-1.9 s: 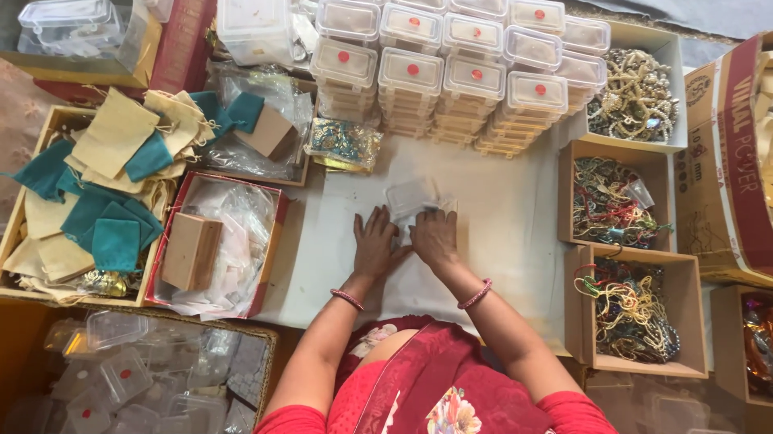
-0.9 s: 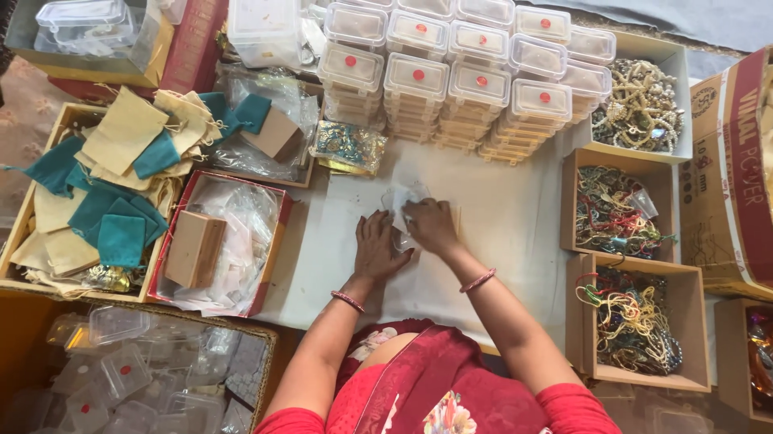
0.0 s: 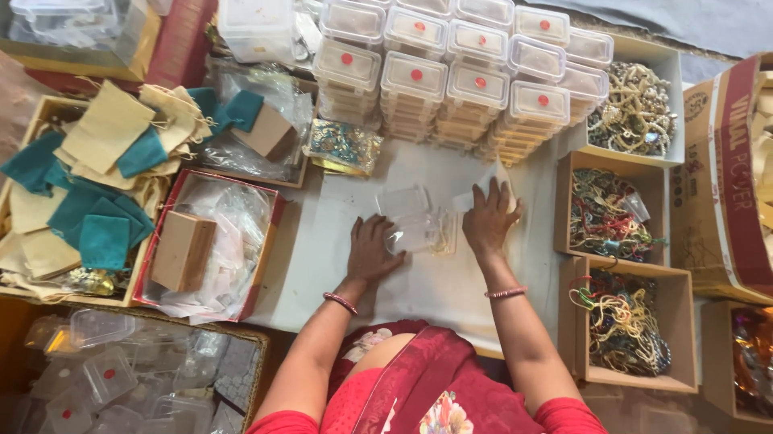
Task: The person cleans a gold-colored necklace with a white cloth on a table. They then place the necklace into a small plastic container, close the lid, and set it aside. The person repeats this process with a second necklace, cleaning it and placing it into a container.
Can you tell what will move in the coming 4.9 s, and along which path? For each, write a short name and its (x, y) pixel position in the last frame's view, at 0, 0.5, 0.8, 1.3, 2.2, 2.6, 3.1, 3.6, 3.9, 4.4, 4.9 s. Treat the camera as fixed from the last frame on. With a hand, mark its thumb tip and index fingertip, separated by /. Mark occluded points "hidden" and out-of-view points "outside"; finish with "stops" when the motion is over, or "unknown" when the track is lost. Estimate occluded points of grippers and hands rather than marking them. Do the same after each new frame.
white cloth: (489, 193) (500, 211) stops
small clear packet with necklace: (447, 231) (447, 227) (439, 210) (400, 241) (438, 207) (429, 213) (409, 284) (419, 284) (422, 280) (426, 283) (469, 265)
beige drawstring pouch: (106, 127) (106, 127) (106, 127) (106, 127) (106, 127) (106, 127) (106, 127) (116, 135) (119, 133) (245, 138) (405, 227)
left hand: (402, 255)/(390, 225) (401, 253)/(392, 232) (405, 244)/(397, 227) (391, 257)/(387, 227) (404, 233)/(387, 213) (413, 230)/(398, 203) (266, 186)/(258, 176) (134, 186)/(117, 181) (129, 191)/(120, 188) (219, 132)/(208, 125) (398, 241)/(380, 217)
right hand: (476, 209)/(477, 186) (450, 236)/(458, 233) (437, 222)/(449, 204) (415, 248)/(416, 234) (446, 214)/(450, 211) (444, 219)/(448, 216) (426, 288)/(423, 280) (434, 282)/(432, 266) (436, 279)/(437, 267) (437, 285)/(441, 275) (472, 274)/(466, 265)

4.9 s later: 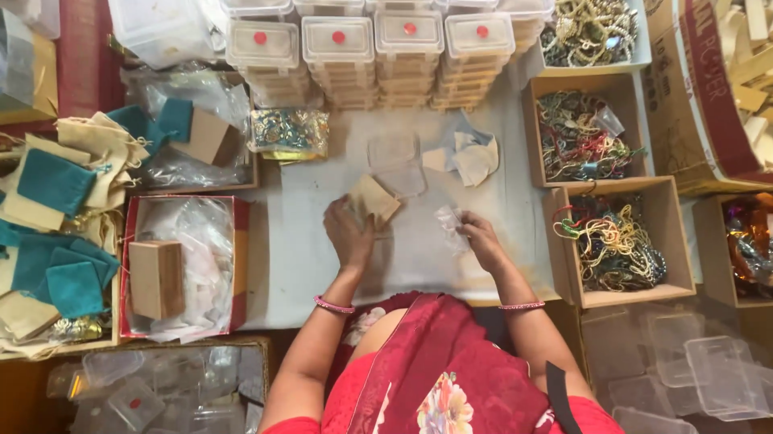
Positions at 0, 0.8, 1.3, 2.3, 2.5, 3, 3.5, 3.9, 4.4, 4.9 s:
small clear packet with necklace: (449, 222) (405, 228) (412, 230) (421, 222) (413, 225) (421, 215) hidden hidden hidden hidden
beige drawstring pouch: (373, 200) (380, 212) (375, 220) (387, 211) (396, 221) (399, 222) (398, 225) (386, 225) (394, 237) (402, 236)
left hand: (371, 216)/(344, 196) (394, 222)/(390, 219) (399, 224)/(395, 222) (402, 232)/(400, 226) (404, 230)/(392, 209) (416, 235)/(382, 201) (403, 229)/(396, 203) (401, 230)/(376, 201) (397, 246)/(393, 230) (398, 243)/(396, 233)
right hand: (457, 229)/(450, 220) (418, 238)/(409, 229) (420, 223)/(421, 219) (411, 227)/(421, 212) (409, 228)/(412, 219) (415, 217)/(425, 200) (398, 229)/(397, 222) (391, 237)/(388, 227) (412, 244)/(401, 235) (417, 240)/(412, 234)

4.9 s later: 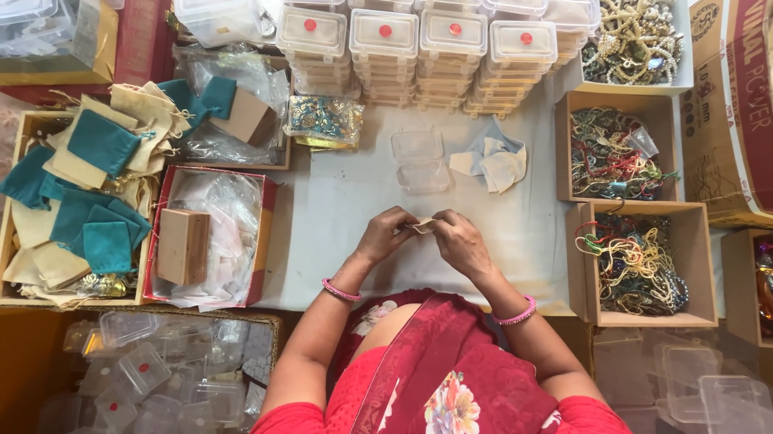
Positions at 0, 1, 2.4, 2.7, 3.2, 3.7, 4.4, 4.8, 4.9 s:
beige drawstring pouch: (422, 225) (419, 217) (421, 215) (419, 216) (420, 206) (422, 215) (419, 218) (430, 216) (430, 204)
left hand: (416, 233)/(415, 223) (404, 242)/(409, 238) (417, 237)/(418, 226) (416, 256)/(419, 231) (416, 222)/(414, 216) (415, 224)/(406, 205) (420, 232)/(412, 226) (425, 223)/(418, 216) (424, 213)/(416, 201)
right hand: (436, 232)/(431, 225) (432, 237)/(427, 235) (429, 235)/(428, 231) (422, 253)/(419, 240) (421, 224)/(421, 215) (424, 232)/(433, 215) (427, 232)/(428, 230) (427, 230)/(427, 195) (427, 221)/(425, 197)

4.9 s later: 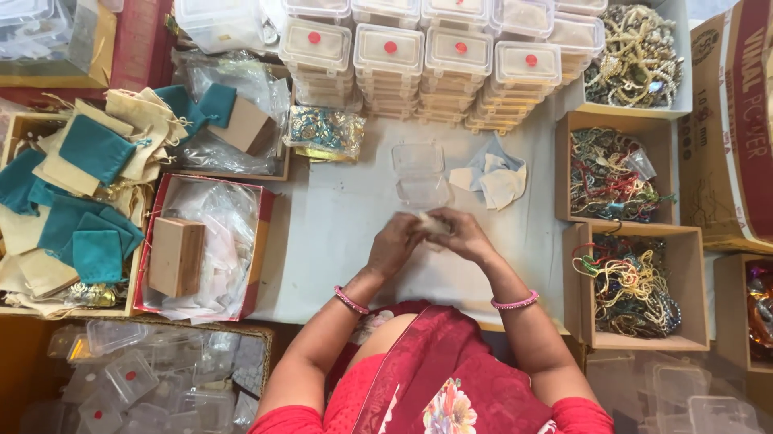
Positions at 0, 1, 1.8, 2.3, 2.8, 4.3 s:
small clear plastic container with hinged lid: (422, 175) (423, 199) (425, 215) (425, 212) (427, 224) outside
left hand: (425, 234)/(417, 222) (416, 236)/(410, 226) (404, 234)/(410, 209) (402, 228)/(408, 210) (413, 233)/(423, 215) (424, 222)/(421, 203)
right hand: (428, 241)/(426, 218) (437, 213)/(437, 204) (428, 246)/(426, 226) (427, 236)/(426, 221) (435, 233)/(430, 212) outside

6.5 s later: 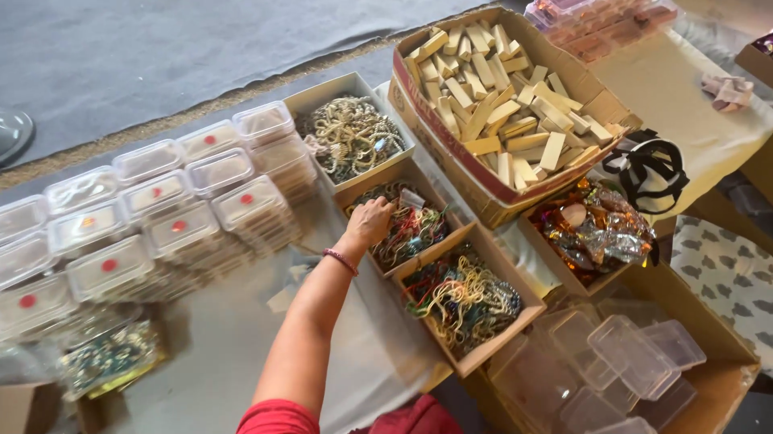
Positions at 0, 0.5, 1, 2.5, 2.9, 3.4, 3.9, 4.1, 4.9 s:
white cloth: (290, 289) (290, 289) (290, 289) (329, 318) (249, 386) (293, 357) (313, 325) (237, 390) (297, 339)
gold bead necklace: hidden hidden (405, 208) (262, 388) (234, 416) (213, 429) (266, 385) (217, 403) (268, 372)
left hand: (389, 222)/(388, 213) (395, 199)/(397, 201) (404, 199)/(403, 192) (213, 420)/(208, 419) (210, 424)/(202, 422) (258, 391)/(256, 384) (222, 372)/(219, 373) (182, 390)/(175, 389) (231, 387)/(228, 382)

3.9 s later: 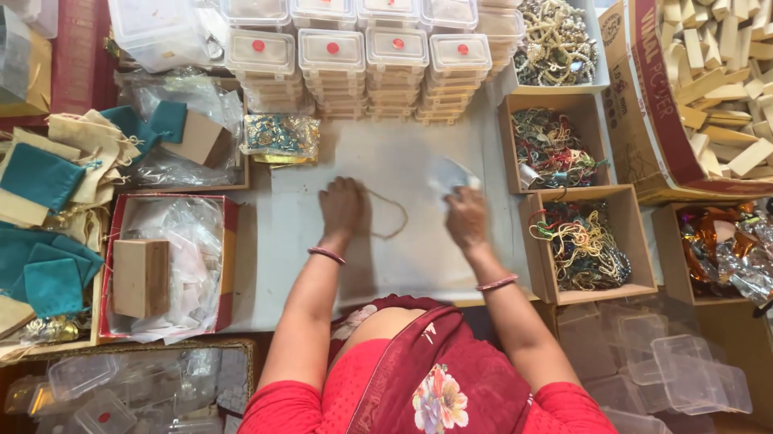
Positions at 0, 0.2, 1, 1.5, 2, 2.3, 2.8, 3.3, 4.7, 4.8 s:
white cloth: (452, 182) (374, 205) (432, 187) (383, 177) (409, 181) (428, 186) (391, 184) (396, 184) (393, 193) (419, 193)
gold bead necklace: (386, 215) (345, 210) (396, 204) (402, 191) (396, 200) (397, 197) (432, 194) (434, 193) (434, 192) (424, 195)
left hand: (356, 187)/(352, 186) (322, 185)/(316, 182) (363, 202)/(362, 197) (362, 200)/(362, 197) (370, 198)/(363, 194) (369, 196)/(361, 194) (369, 204)/(361, 195) (374, 207)/(367, 198) (382, 210)/(382, 206) (382, 208)/(380, 203)
right hand: (447, 206)/(442, 200) (393, 232)/(379, 226) (450, 213)/(437, 207) (386, 211)/(384, 197) (408, 202)/(406, 197) (426, 213)/(425, 205) (402, 204)/(392, 190) (400, 212)/(399, 198) (396, 225)/(398, 210) (422, 223)/(425, 209)

